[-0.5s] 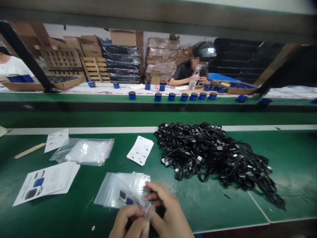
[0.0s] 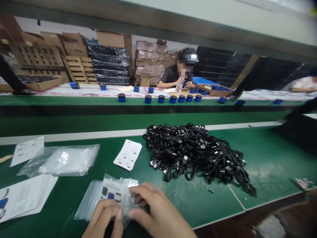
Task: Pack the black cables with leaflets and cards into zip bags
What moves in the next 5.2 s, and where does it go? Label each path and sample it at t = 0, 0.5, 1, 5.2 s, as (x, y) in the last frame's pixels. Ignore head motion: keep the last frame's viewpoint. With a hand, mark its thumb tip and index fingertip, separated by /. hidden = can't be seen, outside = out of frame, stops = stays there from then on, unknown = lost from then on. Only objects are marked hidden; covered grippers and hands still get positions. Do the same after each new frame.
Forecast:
coiled black cable: hidden (162, 177) (136, 205) hidden
right hand: (135, 205)/(129, 194) (161, 182)/(158, 178) (139, 207)/(131, 206) (115, 224)/(106, 226)

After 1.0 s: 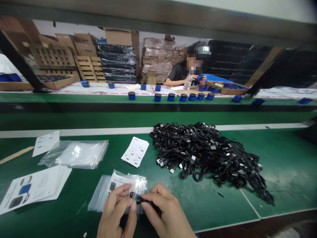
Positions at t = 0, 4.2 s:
left hand: (133, 203)/(136, 206) (113, 235)/(116, 210)
right hand: (146, 202)/(138, 202) (124, 216)/(115, 218)

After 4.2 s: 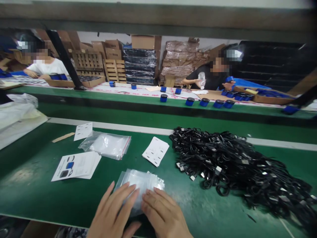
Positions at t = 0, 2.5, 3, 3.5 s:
clear zip bag: (139, 190) hidden hidden (124, 176)
right hand: (149, 208)/(140, 207) (148, 173)/(149, 167) (149, 167)/(152, 155) (149, 164)/(153, 160)

